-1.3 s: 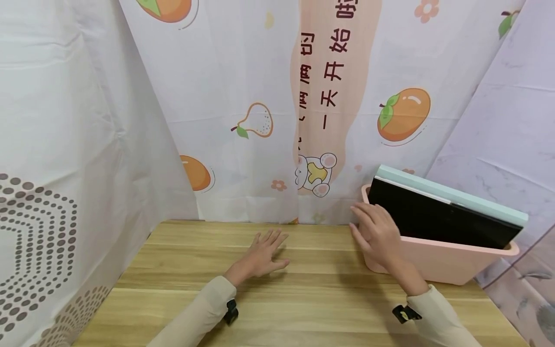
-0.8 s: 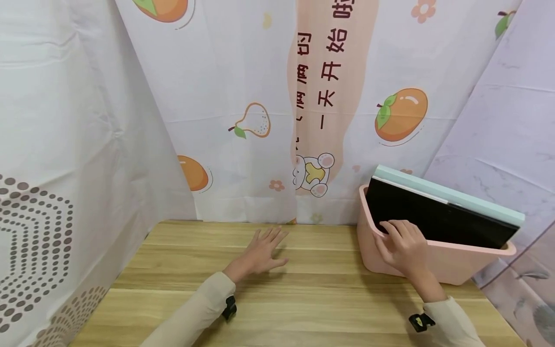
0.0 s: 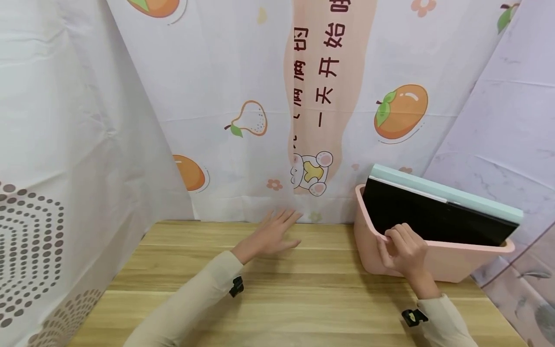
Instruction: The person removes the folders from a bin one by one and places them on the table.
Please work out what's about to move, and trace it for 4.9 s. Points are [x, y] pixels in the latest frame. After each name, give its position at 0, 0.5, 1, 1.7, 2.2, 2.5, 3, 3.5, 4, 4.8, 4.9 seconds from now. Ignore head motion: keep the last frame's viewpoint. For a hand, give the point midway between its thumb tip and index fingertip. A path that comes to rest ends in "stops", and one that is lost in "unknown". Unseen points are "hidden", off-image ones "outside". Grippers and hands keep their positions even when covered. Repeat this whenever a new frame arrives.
left hand: [300, 228] [331, 201] [356, 179] [358, 177] [367, 181] [368, 184] [370, 184] [372, 183] stops
right hand: [385, 237] [382, 241] [381, 242] [379, 243] [378, 241] [378, 241] [378, 240] [379, 241] [379, 241] [375, 240] [374, 241]

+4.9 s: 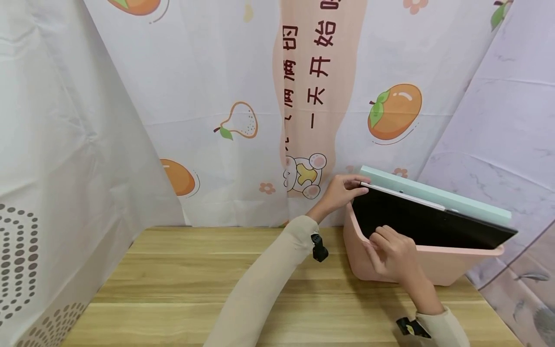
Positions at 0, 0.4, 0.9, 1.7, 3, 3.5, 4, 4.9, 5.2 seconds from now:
black folder: [427, 225] [426, 224] [427, 224] [428, 224] [427, 223] [429, 222] [433, 221] [443, 213] [450, 206]
left hand: [370, 187] [370, 187] [371, 186] [370, 186] [372, 186] [373, 185] [377, 184] [385, 171] [388, 159]

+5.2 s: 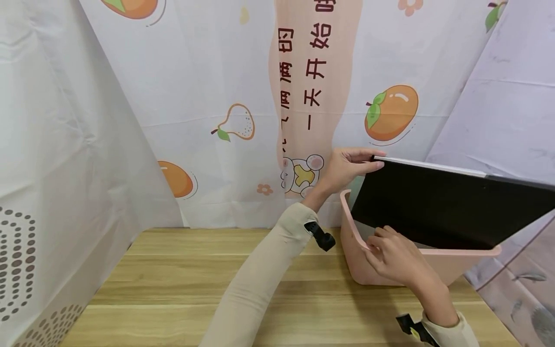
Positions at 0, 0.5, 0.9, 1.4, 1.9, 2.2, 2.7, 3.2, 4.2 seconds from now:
black folder: [442, 206] [427, 191] [413, 188] [411, 188] [406, 185] [404, 184] [404, 186] [412, 192] [392, 182]
left hand: [383, 160] [374, 137] [357, 134] [346, 136] [343, 136] [341, 137] [338, 138] [344, 138] [327, 139]

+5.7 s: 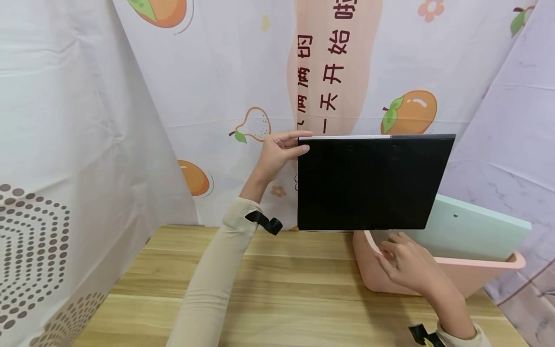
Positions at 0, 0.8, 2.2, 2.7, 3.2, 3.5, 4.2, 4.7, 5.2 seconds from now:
black folder: [370, 184] [352, 180] [354, 179] [350, 178] [340, 176] [329, 176] [315, 177] [307, 178] [298, 187]
left hand: [309, 140] [291, 140] [292, 141] [290, 139] [277, 139] [265, 141] [251, 146] [242, 147] [239, 154]

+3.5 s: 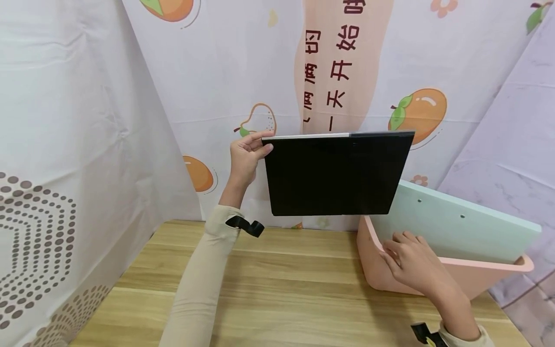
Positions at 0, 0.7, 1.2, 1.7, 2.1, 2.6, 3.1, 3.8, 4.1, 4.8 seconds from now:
black folder: [335, 174] [321, 176] [312, 176] [304, 186] [300, 195] [299, 208] [301, 221] stops
left hand: [271, 138] [256, 143] [247, 144] [244, 151] [246, 161] [248, 175] [252, 187] [250, 192] stops

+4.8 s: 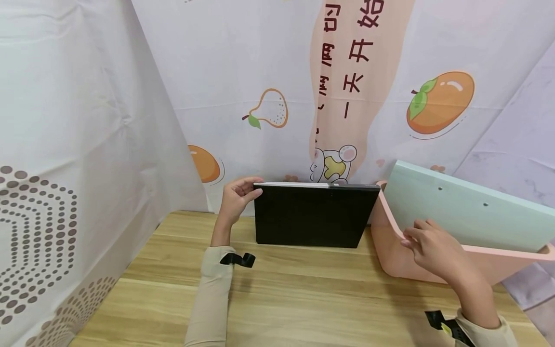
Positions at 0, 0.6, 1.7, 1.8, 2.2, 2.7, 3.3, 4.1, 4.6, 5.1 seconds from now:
black folder: [313, 215] [312, 215] [312, 214] [312, 214] [312, 214] [307, 213] [308, 213] [299, 216] [291, 219] [293, 220]
left hand: [259, 187] [259, 187] [258, 187] [259, 186] [259, 185] [256, 186] [255, 186] [245, 185] stops

